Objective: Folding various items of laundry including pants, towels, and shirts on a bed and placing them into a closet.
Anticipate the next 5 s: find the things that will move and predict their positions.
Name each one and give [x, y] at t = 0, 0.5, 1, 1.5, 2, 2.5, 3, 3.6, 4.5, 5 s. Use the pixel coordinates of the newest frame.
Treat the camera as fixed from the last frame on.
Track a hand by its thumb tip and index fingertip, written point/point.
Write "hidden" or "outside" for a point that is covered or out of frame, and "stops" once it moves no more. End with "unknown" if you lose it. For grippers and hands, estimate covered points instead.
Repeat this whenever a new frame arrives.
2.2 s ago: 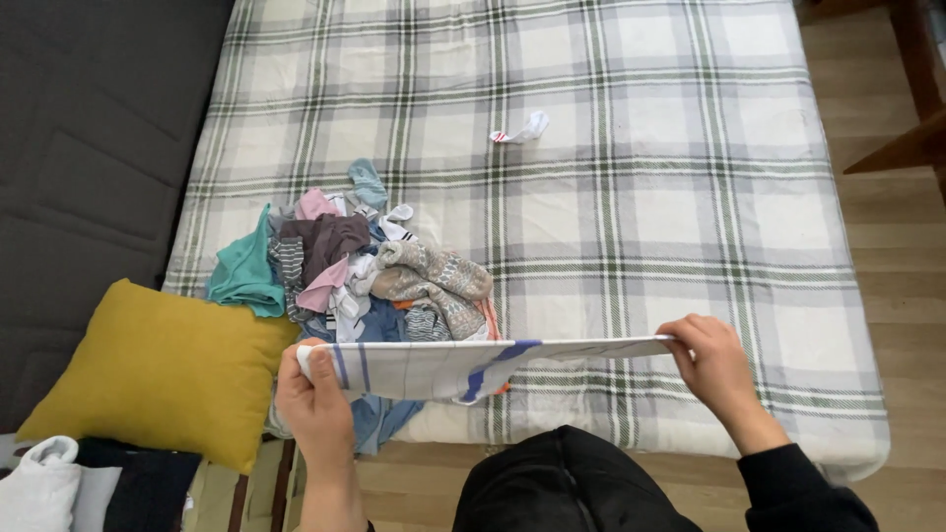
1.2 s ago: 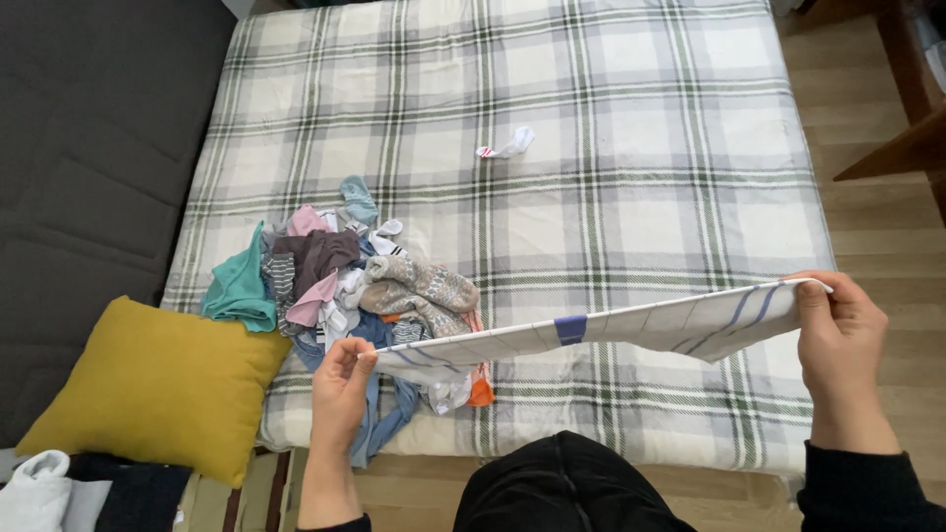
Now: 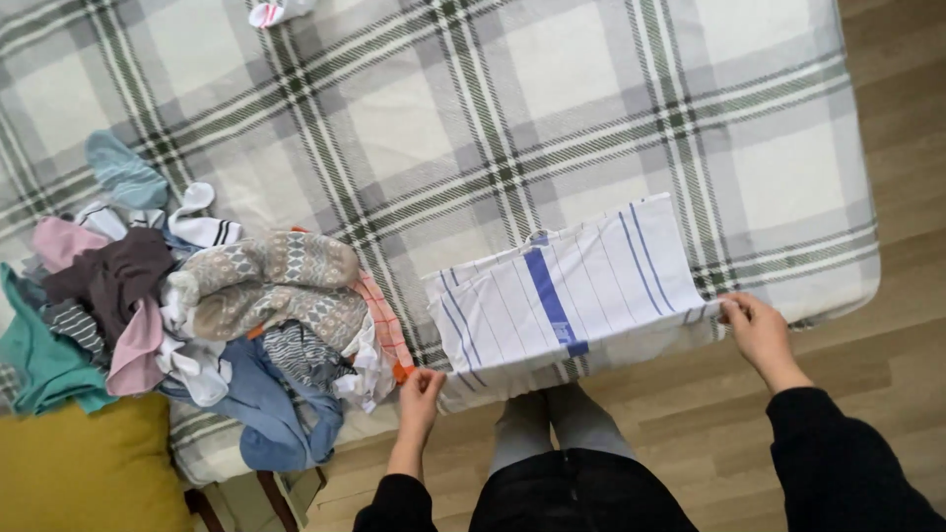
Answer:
white towel with blue stripes: [559, 307] [557, 264] [562, 255] [585, 192] [526, 264] [522, 277] [526, 303] [528, 303] [526, 303] [523, 284]
left hand: [445, 375]/[439, 382] [425, 270]/[422, 275] [553, 246]/[535, 233] [534, 198]/[530, 199] [498, 312]/[499, 311] [497, 309]/[472, 287] [512, 394]/[506, 358] [506, 383]/[506, 368] [501, 356]/[497, 338] [488, 282]/[472, 274]
right hand: [726, 304]/[717, 304] [671, 210]/[671, 203] [593, 294]/[594, 297] [619, 230]/[618, 223] [573, 307]/[574, 306] [570, 298]/[574, 268] [573, 390]/[571, 354] [579, 375]/[579, 365] [569, 353]/[573, 342] [562, 266]/[570, 256]

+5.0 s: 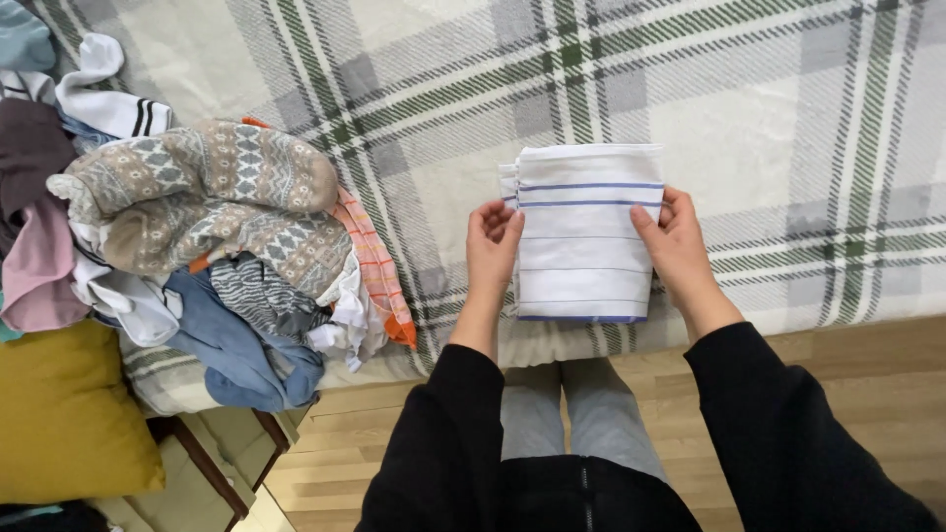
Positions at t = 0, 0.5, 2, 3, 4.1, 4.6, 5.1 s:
white towel with blue stripes: [585, 233] [575, 230] [560, 280] [572, 280] stops
orange and white checked towel: [375, 263] [375, 263] [375, 263] [336, 285] outside hidden outside
left hand: [527, 222]/[504, 206] [534, 282]/[520, 278] [511, 280]/[507, 301] [337, 339]/[333, 335] unknown
right hand: [646, 211]/[658, 194] [623, 253]/[631, 247] [611, 271]/[623, 296] [562, 360]/[550, 363] outside unknown

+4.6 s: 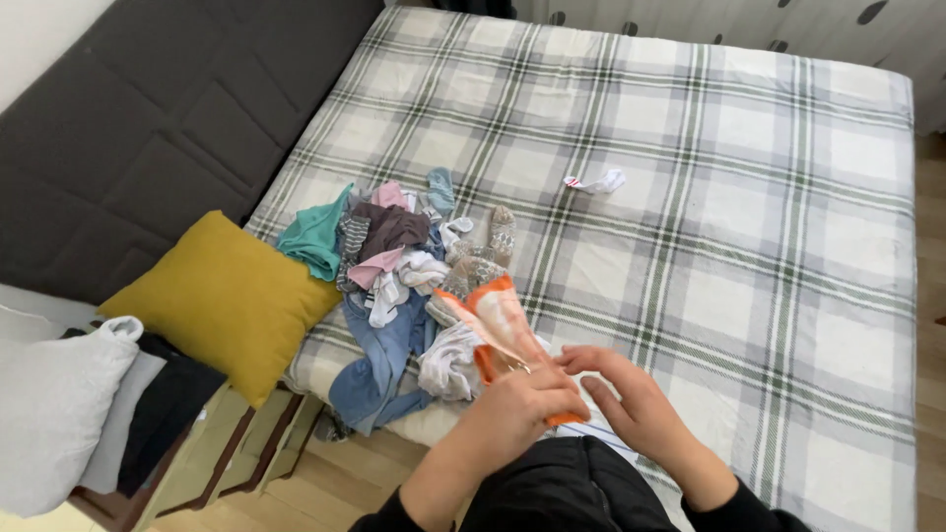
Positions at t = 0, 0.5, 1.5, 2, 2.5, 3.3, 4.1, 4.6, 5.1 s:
orange and white checked towel: [506, 337] [566, 448] [547, 402] [579, 417] [591, 401] [650, 294] [612, 340] [610, 345] [646, 326]
left hand: [560, 409]/[579, 410] [578, 420]/[565, 409] [587, 428]/[591, 425] [578, 415]/[571, 410] [504, 411]/[495, 413] [557, 275]/[560, 271] [560, 329]/[559, 323] [599, 329]/[598, 308] [614, 310]/[608, 316]
right hand: [597, 376]/[574, 371] [572, 451]/[570, 457] [593, 417]/[590, 420] [591, 429]/[579, 418] [712, 377]/[708, 375] [759, 318]/[757, 315] [674, 348]/[675, 349] [651, 386]/[666, 393] [672, 358]/[676, 354]

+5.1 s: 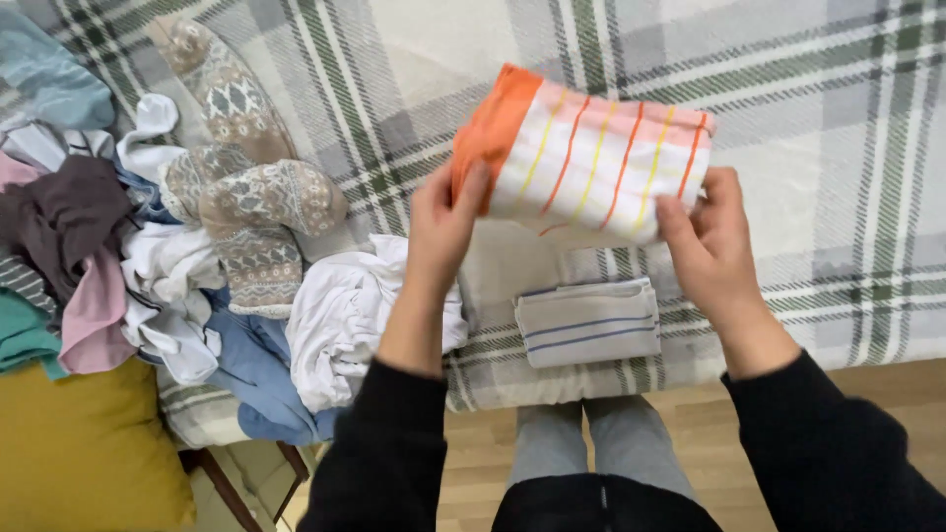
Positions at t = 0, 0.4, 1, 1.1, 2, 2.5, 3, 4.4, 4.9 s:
orange and white checked towel: [584, 160] [586, 330] [583, 335] [582, 333] stops
teal cloth: [22, 332] [22, 332] [22, 332] [22, 332] [22, 332] [22, 332] outside outside hidden
left hand: [496, 177]/[495, 189] [534, 361]/[529, 360] [536, 359]/[510, 337] [552, 346]/[536, 317] [373, 403]/[378, 388] [84, 398]/[83, 386] [14, 371]/[17, 357] outside unknown
right hand: [668, 210]/[674, 186] [649, 337]/[665, 316] [626, 340]/[627, 318] [597, 341]/[582, 318] [594, 316]/[608, 274] [346, 378]/[334, 365] [345, 396]/[337, 384] unknown

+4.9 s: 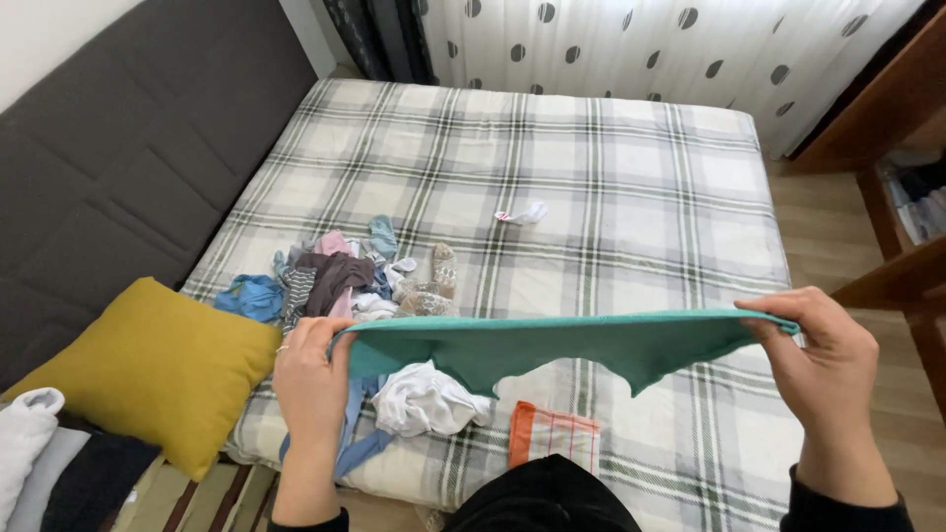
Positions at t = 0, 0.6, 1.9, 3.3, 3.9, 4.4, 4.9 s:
teal cloth: [562, 346] [585, 354] [586, 322] [549, 338] [545, 339] [549, 362] [549, 356]
left hand: [353, 332]/[358, 328] [490, 320]/[496, 326] [505, 285]/[497, 273] [511, 358]/[513, 349] [517, 392]/[513, 371] [511, 393]/[512, 390] [513, 359]/[508, 358]
right hand: [745, 310]/[743, 303] [668, 294]/[657, 301] [676, 286]/[664, 278] [589, 347]/[586, 348] [569, 410]/[564, 385] [579, 400]/[578, 396] [568, 370]/[586, 361]

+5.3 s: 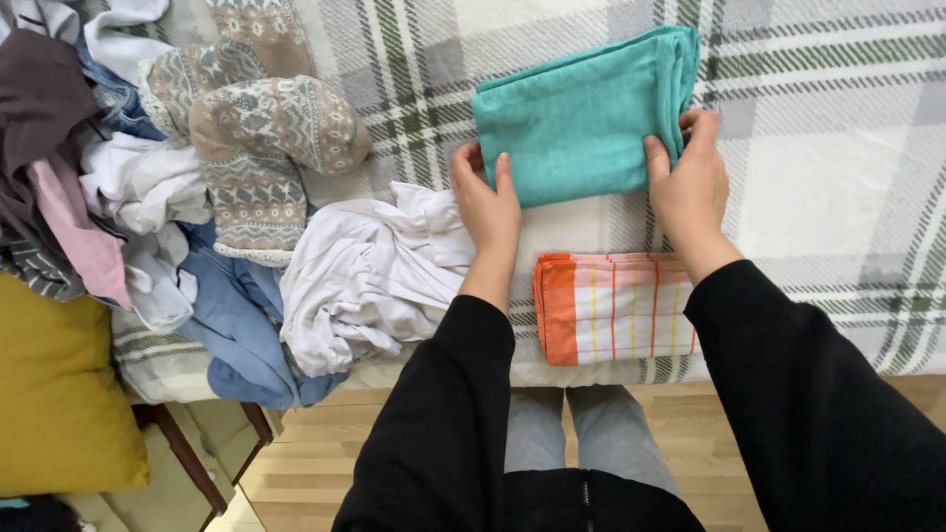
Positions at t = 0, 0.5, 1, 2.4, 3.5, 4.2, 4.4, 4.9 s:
teal cloth: [584, 121] [629, 302] [634, 317] [624, 330] stops
pink cloth: [81, 236] [81, 236] [81, 236] outside outside outside outside outside
left hand: [502, 155]/[479, 149] [560, 307]/[547, 308] [551, 337]/[536, 330] outside outside unknown
right hand: [655, 139]/[684, 126] [710, 320]/[713, 330] [691, 345]/[700, 348] [330, 399]/[321, 396] outside outside outside outside

